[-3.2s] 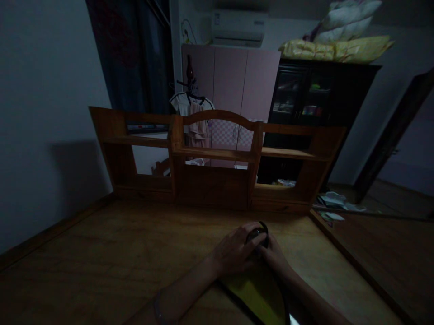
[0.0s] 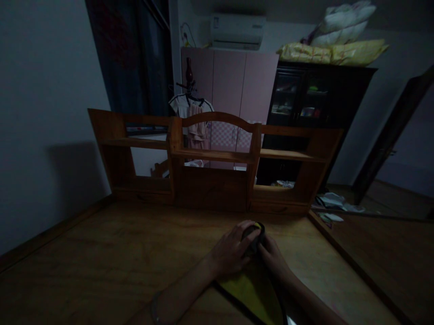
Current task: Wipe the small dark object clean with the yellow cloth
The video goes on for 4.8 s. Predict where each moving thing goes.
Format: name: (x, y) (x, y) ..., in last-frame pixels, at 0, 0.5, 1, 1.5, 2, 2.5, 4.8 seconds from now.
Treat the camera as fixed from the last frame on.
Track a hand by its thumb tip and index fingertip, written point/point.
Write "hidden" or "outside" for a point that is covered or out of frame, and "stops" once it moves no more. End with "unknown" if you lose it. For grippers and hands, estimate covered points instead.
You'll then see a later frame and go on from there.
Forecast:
yellow cloth with dark trim: (252, 283) (251, 280) (251, 282) (252, 282) (252, 282) (241, 277) (241, 283)
small dark glossy object: (252, 240) (249, 247) (250, 250) (252, 250) (250, 246) (249, 248) (248, 251)
left hand: (250, 255)/(261, 232) (260, 276)/(256, 228) (262, 277)/(260, 233) (262, 275)/(261, 237) (260, 270)/(256, 232) (260, 270)/(256, 234) (261, 277)/(257, 235)
right hand: (256, 241)/(251, 233) (254, 248)/(251, 232) (256, 250)/(251, 231) (256, 247)/(250, 234) (255, 241)/(251, 232) (254, 249)/(247, 239) (254, 246)/(249, 243)

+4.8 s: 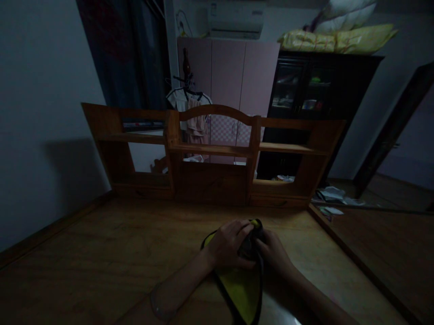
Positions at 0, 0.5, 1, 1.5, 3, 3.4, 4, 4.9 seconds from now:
yellow cloth with dark trim: (240, 274) (238, 272) (243, 268) (247, 265) (249, 263) (249, 264) (248, 267) (249, 262)
small dark glossy object: (247, 244) (246, 241) (251, 239) (252, 238) (247, 234) stops
left hand: (259, 269)/(255, 228) (259, 265)/(254, 225) (255, 257)/(259, 227) (253, 252)/(262, 230) (249, 248)/(252, 219) (248, 249)/(260, 228) (245, 253)/(261, 226) (250, 239)/(256, 229)

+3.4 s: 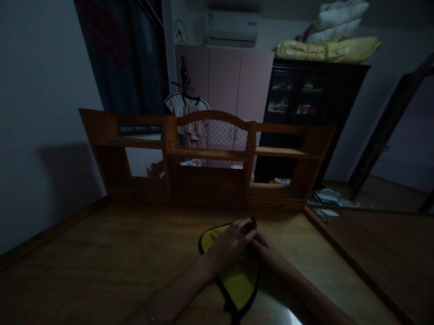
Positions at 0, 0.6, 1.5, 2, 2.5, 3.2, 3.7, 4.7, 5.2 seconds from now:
yellow cloth with dark trim: (245, 269) (245, 271) (246, 266) (247, 268) (242, 269) (250, 268) (250, 265) (248, 260) (250, 265)
left hand: (244, 253)/(256, 231) (242, 257)/(257, 230) (246, 243)/(252, 233) (247, 257)/(256, 231) (254, 261)/(252, 231) (246, 259)/(257, 232) (245, 248)/(255, 226) (242, 251)/(263, 233) (256, 263)/(247, 219)

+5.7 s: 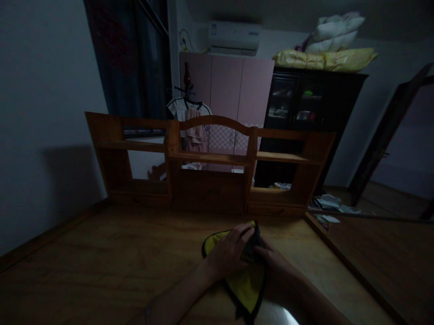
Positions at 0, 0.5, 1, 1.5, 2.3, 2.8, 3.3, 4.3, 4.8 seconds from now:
left hand: (255, 264)/(256, 232) (251, 268)/(257, 233) (248, 257)/(258, 236) (241, 255)/(263, 243) (242, 256)/(262, 241) (240, 257)/(259, 243) (245, 263)/(264, 245) (253, 261)/(249, 225) (256, 270)/(253, 229)

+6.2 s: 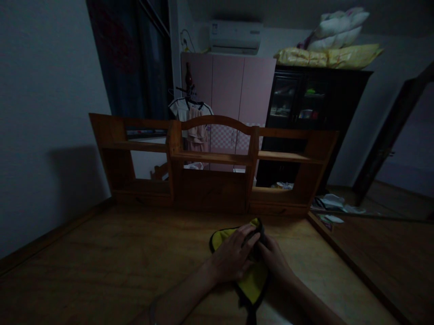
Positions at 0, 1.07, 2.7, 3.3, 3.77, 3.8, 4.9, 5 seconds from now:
left hand: (252, 263)/(261, 236) (247, 256)/(257, 231) (251, 259)/(262, 237) (252, 258)/(258, 232) (246, 259)/(260, 243) (246, 259)/(260, 243) (249, 250)/(257, 229) (248, 248)/(257, 230)

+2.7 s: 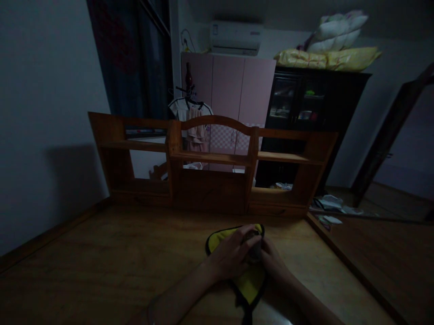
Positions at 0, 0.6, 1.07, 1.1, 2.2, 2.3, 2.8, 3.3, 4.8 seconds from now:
yellow cloth with dark trim: (245, 273) (250, 270) (245, 273) (245, 273) (251, 266) (250, 266) (244, 269) (246, 271) (249, 275)
left hand: (251, 260)/(261, 238) (251, 259)/(258, 232) (245, 260)/(259, 244) (245, 260)/(259, 244) (248, 251)/(256, 229) (247, 249)/(257, 231) (244, 246)/(255, 231) (244, 252)/(257, 234) (252, 257)/(254, 229)

